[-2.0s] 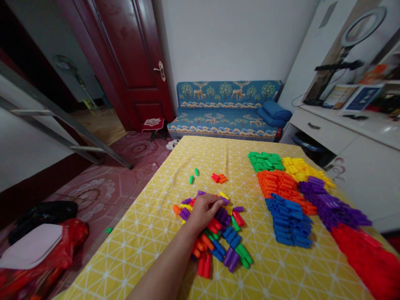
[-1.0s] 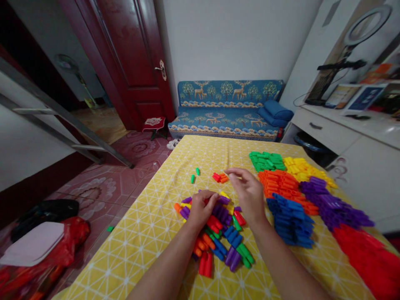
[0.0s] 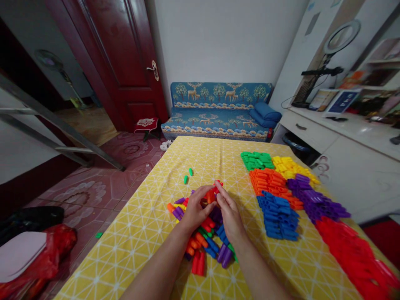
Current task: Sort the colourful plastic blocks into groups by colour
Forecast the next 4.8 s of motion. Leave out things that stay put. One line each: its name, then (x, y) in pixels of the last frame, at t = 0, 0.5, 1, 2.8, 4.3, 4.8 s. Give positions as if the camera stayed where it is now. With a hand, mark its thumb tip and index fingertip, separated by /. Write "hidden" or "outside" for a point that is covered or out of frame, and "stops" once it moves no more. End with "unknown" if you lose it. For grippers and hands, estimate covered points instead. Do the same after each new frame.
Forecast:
red and orange block cluster: (213, 193) (205, 195) (203, 192) hidden hidden hidden
left hand: (217, 202)/(216, 187) (208, 195)/(210, 187) (199, 192)/(200, 177) (204, 193)/(208, 190) (218, 204)/(214, 189) (213, 198)/(209, 193)
right hand: (218, 194)/(216, 183) (212, 201)/(209, 187) (210, 206)/(210, 198) unknown

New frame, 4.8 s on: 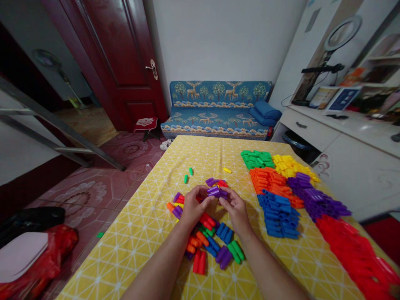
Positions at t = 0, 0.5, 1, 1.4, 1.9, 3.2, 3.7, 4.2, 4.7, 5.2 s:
joined purple blocks: (217, 193) (222, 200) (222, 203) (305, 176) hidden hidden hidden hidden hidden hidden
joined blue blocks: (225, 233) (225, 233) (225, 233) (225, 233) (225, 233) (225, 233) (225, 233) (226, 225) (225, 220) (223, 216)
pair of purple blocks: (224, 257) (224, 257) (224, 257) (224, 257) (224, 257) (224, 257) (224, 257) (225, 240) (222, 232) (222, 232)
single green block: (191, 171) (191, 171) (191, 171) (191, 171) (191, 171) (195, 169) (191, 162) stops
heap of mixed-colour blocks: (205, 228) (205, 228) (205, 228) (205, 228) (205, 228) (207, 221) (208, 219) (207, 203) (202, 187) (200, 188)
left hand: (213, 197)/(209, 192) (207, 195)/(206, 192) (207, 194)/(206, 191) (208, 194)/(207, 190) (208, 194)/(207, 190) (206, 181)/(204, 174) (209, 215)/(208, 188) (223, 235)/(228, 217) (214, 199)/(216, 188) (215, 199)/(217, 200)
right hand: (220, 198)/(221, 188) (219, 201)/(219, 197) (221, 205)/(219, 197) (300, 178)/(306, 173) unknown

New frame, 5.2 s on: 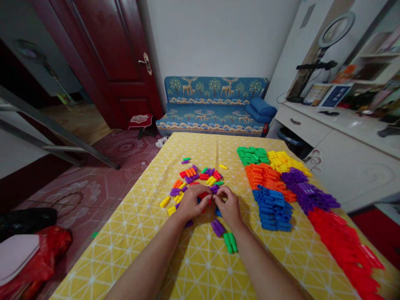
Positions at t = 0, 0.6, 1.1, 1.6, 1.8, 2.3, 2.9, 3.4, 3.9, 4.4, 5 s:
small purple block piece: (214, 190) (212, 193) (273, 173) (309, 185) hidden hidden hidden hidden hidden hidden hidden
joined blue blocks: (218, 212) (218, 212) (218, 212) (218, 212) (218, 212) (217, 208) (269, 193) (272, 196) hidden hidden hidden
joined green blocks: (231, 242) (231, 242) (231, 242) (231, 242) (231, 242) (231, 242) (231, 242) (231, 242) (231, 242) (230, 219) (229, 199)
pair of purple blocks: (218, 227) (218, 227) (218, 227) (218, 227) (218, 227) (218, 227) (218, 227) (218, 227) (218, 227) (213, 191) (216, 194)
left hand: (211, 196)/(213, 196) (216, 202)/(210, 198) (215, 200)/(210, 198) (214, 199)/(210, 197) (213, 197)/(210, 196) (209, 193)/(210, 194) (208, 193)/(209, 194) (209, 193)/(209, 194) (208, 193)/(210, 194) (208, 192)/(210, 191) (212, 200)/(213, 198)
right hand: (216, 195)/(218, 196) (216, 194)/(212, 185) (267, 179)/(271, 170) (307, 185)/(305, 178) (304, 183)/(299, 175) (219, 215)/(215, 199) (267, 198)/(270, 187) (276, 200)/(273, 191) (231, 233)/(229, 211) (217, 193)/(216, 191) (218, 194)/(222, 189)

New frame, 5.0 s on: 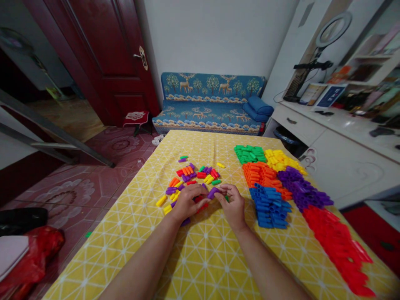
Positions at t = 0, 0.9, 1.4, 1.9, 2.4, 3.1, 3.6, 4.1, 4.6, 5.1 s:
joined green blocks: (227, 197) (224, 200) (224, 200) (224, 200) (222, 200) (219, 198) stops
pair of purple blocks: (214, 193) (306, 192) hidden hidden hidden hidden hidden hidden hidden hidden
heap of mixed-colour blocks: (191, 183) (191, 183) (191, 183) (191, 183) (191, 191) (196, 189) stops
handful of purple blocks: hidden hidden hidden hidden (341, 213) (341, 213) (341, 213) (338, 207) (326, 193) (314, 179)
left hand: (210, 199)/(210, 197) (208, 198)/(211, 197) (206, 196)/(210, 196) (206, 196)/(210, 196) (174, 172)/(177, 172) (196, 182)/(192, 171) stops
right hand: (216, 193)/(220, 188) (301, 194)/(305, 184) (311, 200)/(311, 192) (293, 199)/(293, 192) (215, 200)/(219, 185) (207, 183)/(207, 171) (337, 198)/(337, 192) (328, 207)/(324, 202) unknown

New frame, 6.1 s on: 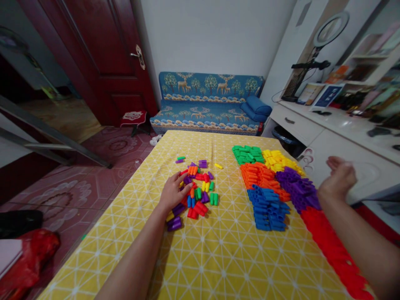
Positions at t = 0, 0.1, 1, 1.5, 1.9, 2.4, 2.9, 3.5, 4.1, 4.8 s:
single yellow block: (219, 166) (219, 166) (219, 166) (218, 165) (216, 173) (215, 182) hidden hidden hidden hidden
heap of mixed-colour blocks: (195, 193) (195, 193) (193, 191) (199, 193) (195, 196) (193, 195) (195, 196) (197, 201) (196, 205) (191, 207)
left hand: (191, 184)/(187, 174) (191, 184)/(188, 174) (189, 161)/(182, 156) (222, 167)/(213, 160) (211, 174)/(217, 171) (190, 187)/(187, 175) (194, 194)/(190, 186) (197, 200)/(195, 187) (196, 200)/(196, 197) (186, 191)/(190, 186)
right hand: (354, 164)/(329, 157) (322, 164)/(305, 153) (212, 185)/(210, 179) (215, 183)/(221, 174) (216, 183)/(222, 173) (214, 184)/(216, 175) (207, 187)/(206, 179) (198, 201)/(200, 186) (203, 202)/(199, 195) (205, 201)/(199, 189)

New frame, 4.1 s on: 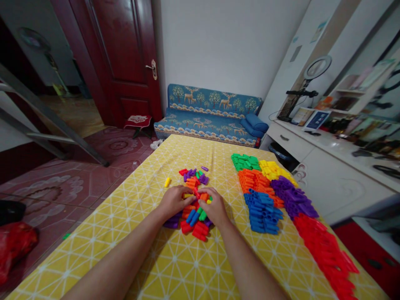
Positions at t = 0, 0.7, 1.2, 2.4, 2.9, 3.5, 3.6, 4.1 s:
heap of mixed-colour blocks: (194, 203) (190, 204) (195, 207) (195, 207) (195, 207) (192, 210) (192, 210) (191, 213)
single purple block: hidden hidden (213, 188) (311, 207) hidden hidden hidden hidden
left hand: (195, 198)/(194, 196) (186, 187)/(190, 184) (192, 200)/(196, 197) (192, 198)/(194, 195) (191, 197)/(193, 195) (192, 203)/(199, 196) stops
right hand: (201, 200)/(198, 193) (203, 199)/(199, 186) (208, 190)/(210, 185) (308, 199)/(312, 200) (243, 199)/(243, 190) (212, 213)/(200, 205) (209, 215)/(199, 207) (204, 221)/(200, 212)

